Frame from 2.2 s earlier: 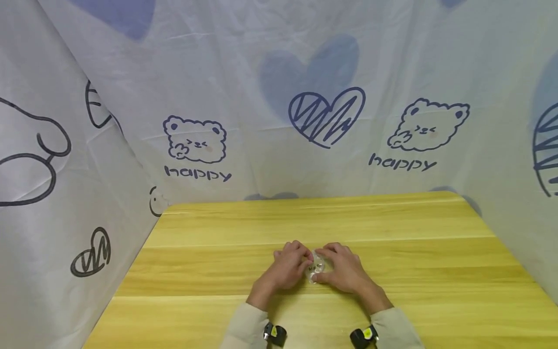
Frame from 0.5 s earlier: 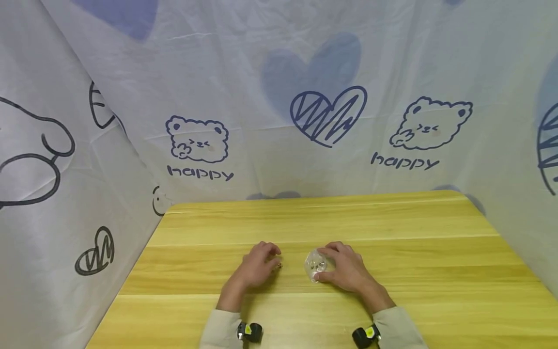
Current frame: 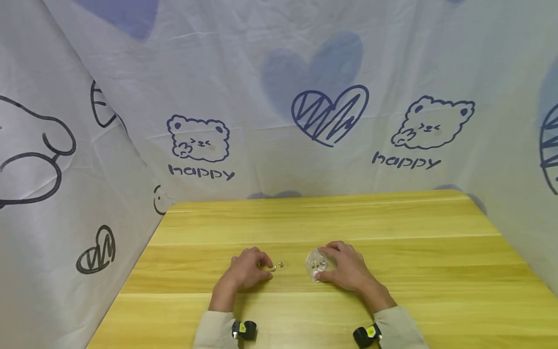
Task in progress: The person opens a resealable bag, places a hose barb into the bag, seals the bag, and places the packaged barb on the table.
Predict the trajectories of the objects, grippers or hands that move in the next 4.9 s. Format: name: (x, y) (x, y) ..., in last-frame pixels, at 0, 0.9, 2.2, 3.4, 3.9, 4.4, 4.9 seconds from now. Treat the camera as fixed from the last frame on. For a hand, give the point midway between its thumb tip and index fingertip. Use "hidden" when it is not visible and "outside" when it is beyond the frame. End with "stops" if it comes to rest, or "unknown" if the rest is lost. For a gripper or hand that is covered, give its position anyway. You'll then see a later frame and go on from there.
small metal hose barb: (260, 265) hidden (315, 261) hidden hidden hidden hidden
left hand: (272, 266) (268, 262) (312, 254) (284, 244) (280, 253) stops

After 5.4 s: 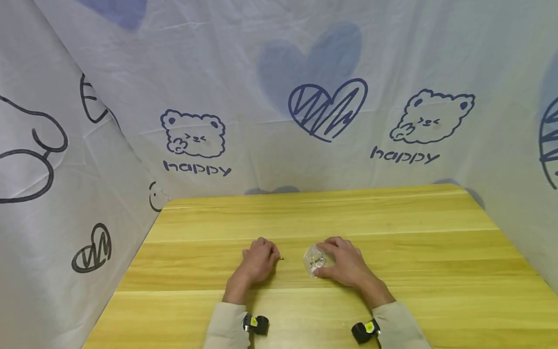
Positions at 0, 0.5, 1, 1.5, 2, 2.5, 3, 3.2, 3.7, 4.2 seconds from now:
left hand: (277, 251) (295, 245) (310, 251) (304, 246) (281, 243) (271, 255) (270, 257) (271, 257) (271, 251) (286, 246)

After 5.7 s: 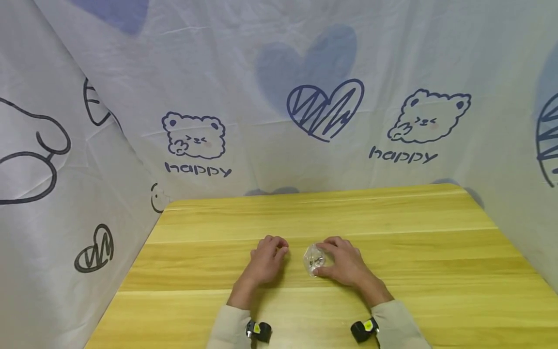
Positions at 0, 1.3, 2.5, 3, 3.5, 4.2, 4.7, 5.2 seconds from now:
small metal hose barb: hidden (283, 259) (298, 254) (314, 257) hidden hidden hidden hidden
left hand: (286, 244) (282, 254) (295, 250) (311, 252) (301, 246) (275, 252) (265, 263) (272, 263)

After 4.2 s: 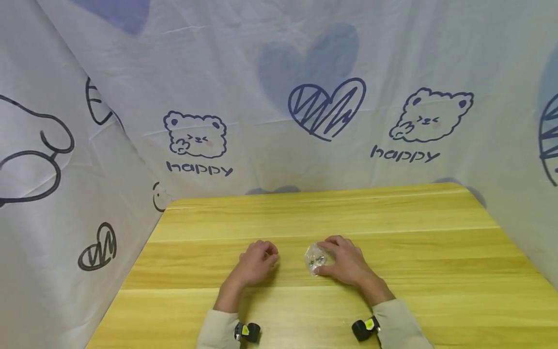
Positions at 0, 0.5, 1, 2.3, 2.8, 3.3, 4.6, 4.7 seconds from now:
small metal hose barb: hidden (272, 265) (273, 266) hidden (311, 252) (315, 255) hidden hidden
left hand: (276, 251) (266, 262) (273, 262) (286, 243) (308, 247) (313, 249) (303, 251) (304, 255)

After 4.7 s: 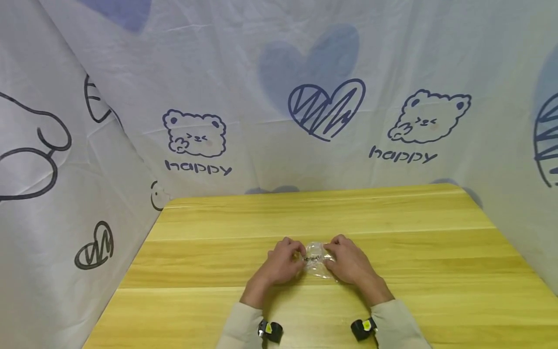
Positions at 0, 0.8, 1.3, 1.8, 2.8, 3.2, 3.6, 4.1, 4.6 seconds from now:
clear resealable plastic bag: (317, 261) (317, 259) (318, 260) (322, 257) (316, 246) (313, 247) (319, 248) (319, 247) (318, 252)
left hand: (302, 255) (299, 255) (301, 252) (303, 240) (298, 222) (296, 222) (299, 226) (303, 235) (302, 238)
right hand: (321, 249) (323, 251) (325, 256) (330, 247) (323, 246) (322, 239) (322, 239) (336, 246) (337, 246)

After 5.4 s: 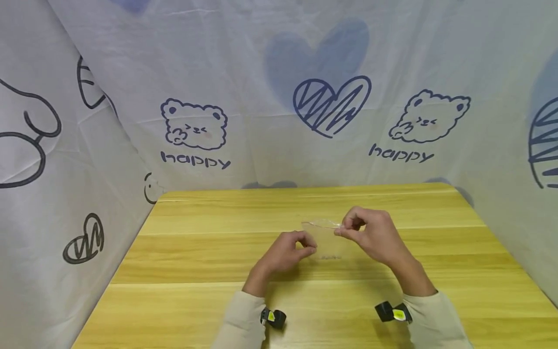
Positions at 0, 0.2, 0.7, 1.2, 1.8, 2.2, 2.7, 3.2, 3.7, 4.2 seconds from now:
left hand: (312, 245) (311, 244) (303, 221) (302, 220) (299, 218) (303, 219) (303, 221) (306, 224) (310, 227) (311, 229)
right hand: (337, 229) (340, 223) (338, 220) (338, 221) (333, 220) (334, 220) (329, 222) (328, 224) (321, 228) (317, 230)

